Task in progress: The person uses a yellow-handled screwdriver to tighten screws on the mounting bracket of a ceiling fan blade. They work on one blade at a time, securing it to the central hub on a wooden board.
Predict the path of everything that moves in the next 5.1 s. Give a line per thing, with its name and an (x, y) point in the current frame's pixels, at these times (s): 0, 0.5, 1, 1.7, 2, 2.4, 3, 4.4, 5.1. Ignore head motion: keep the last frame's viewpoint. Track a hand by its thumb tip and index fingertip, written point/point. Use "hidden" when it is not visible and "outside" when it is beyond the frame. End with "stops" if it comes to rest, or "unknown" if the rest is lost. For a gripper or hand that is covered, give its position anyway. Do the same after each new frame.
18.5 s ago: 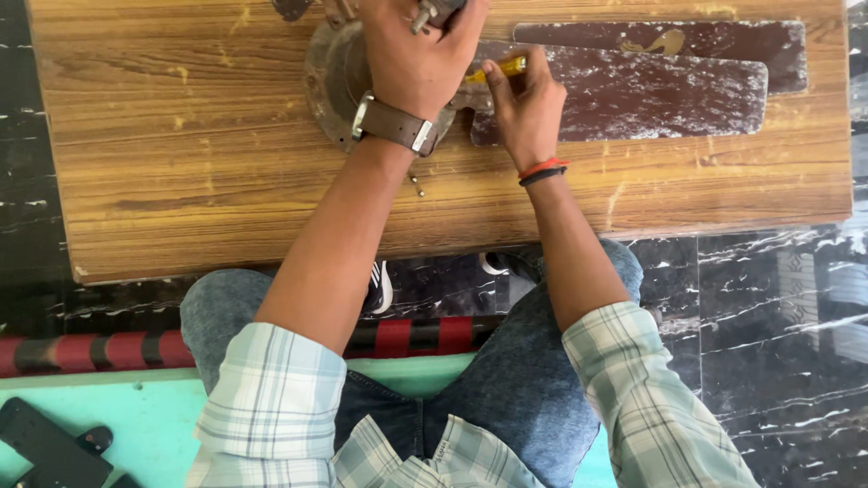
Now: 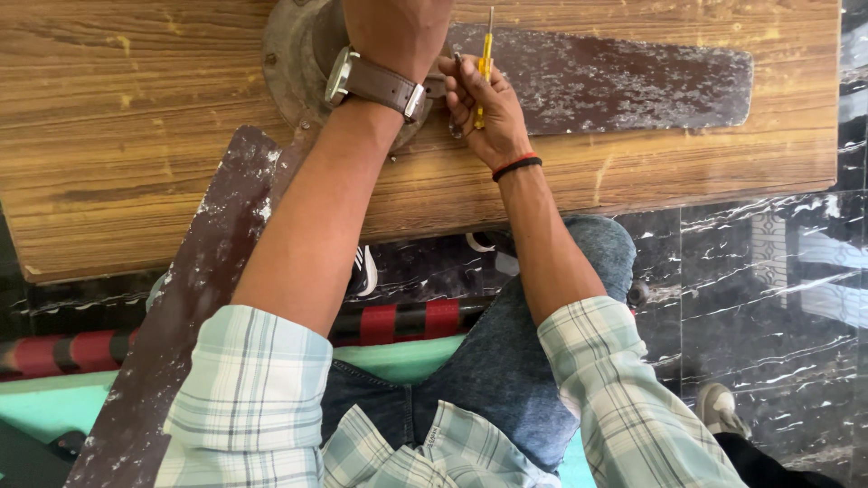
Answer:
yellow-handled screwdriver: (484, 68) (452, 77) (433, 90) (428, 85) (425, 60) (436, 51) (436, 51) (421, 28) (425, 15)
brown ceiling fan with hub and downrod: hidden hidden (337, 53) (310, 33) (313, 9) outside (325, 5) (330, 0) outside
right hand: (470, 66)/(462, 59) (438, 90)/(437, 75) (434, 97)/(433, 83) (423, 89)/(430, 76) (425, 65)/(427, 50) (427, 47)/(431, 34) (426, 59)/(432, 47) (419, 42)/(433, 40) (415, 23)/(439, 28)

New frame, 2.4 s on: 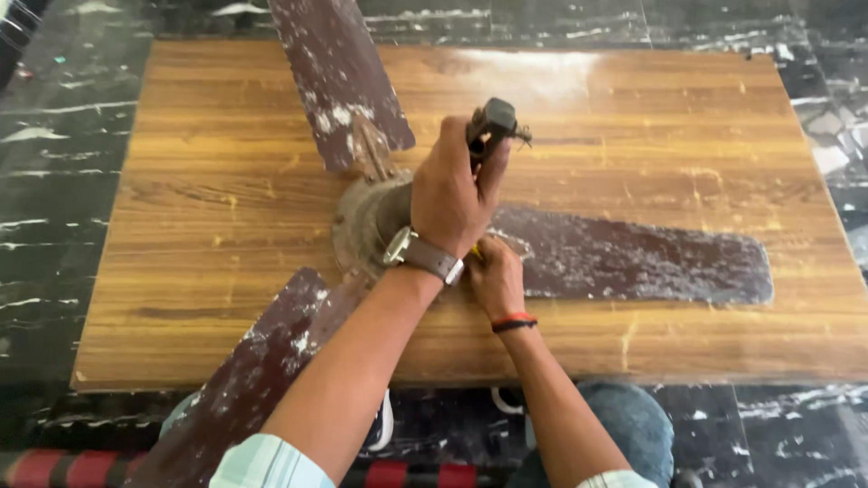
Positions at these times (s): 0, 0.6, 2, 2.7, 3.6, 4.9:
yellow-handled screwdriver: (476, 253) (476, 253) (465, 237) (468, 229) (470, 230) (475, 233)
left hand: (507, 139)/(479, 127) (501, 146)/(473, 138) (501, 137)/(471, 133) (503, 127)/(475, 119) (490, 116)/(463, 109) (502, 123)/(472, 119)
right hand: (469, 251)/(472, 242) (468, 259)/(473, 250) (463, 247)/(474, 245) (460, 234)/(479, 238) (470, 240)/(476, 232) (468, 238)/(481, 233)

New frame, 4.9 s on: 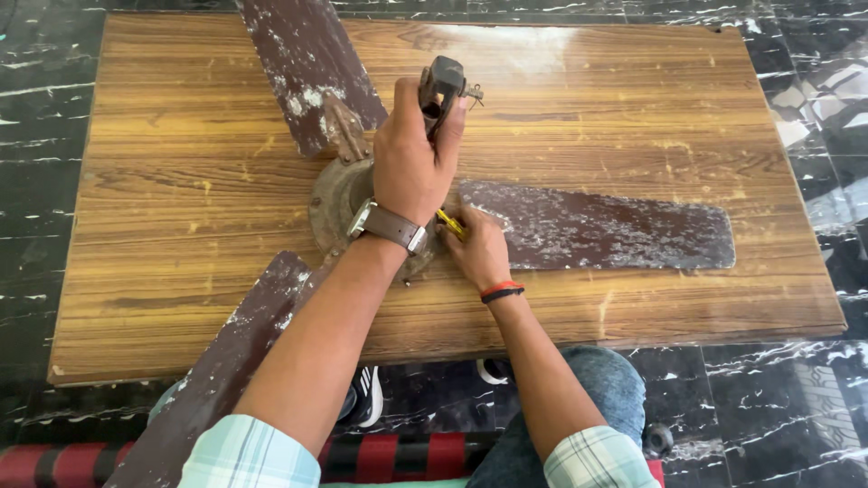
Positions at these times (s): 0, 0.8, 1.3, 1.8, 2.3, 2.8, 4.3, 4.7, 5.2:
yellow-handled screwdriver: (449, 222) (448, 225) (450, 226) (451, 225) (470, 202) (472, 211) (455, 214) stops
right hand: (442, 228)/(456, 222) (447, 233)/(457, 225) (446, 235)/(452, 221) (441, 234)/(456, 223) (482, 208)/(493, 188) (480, 213)/(483, 180) (463, 204)/(468, 171) (459, 206)/(462, 174) (464, 201)/(465, 175)

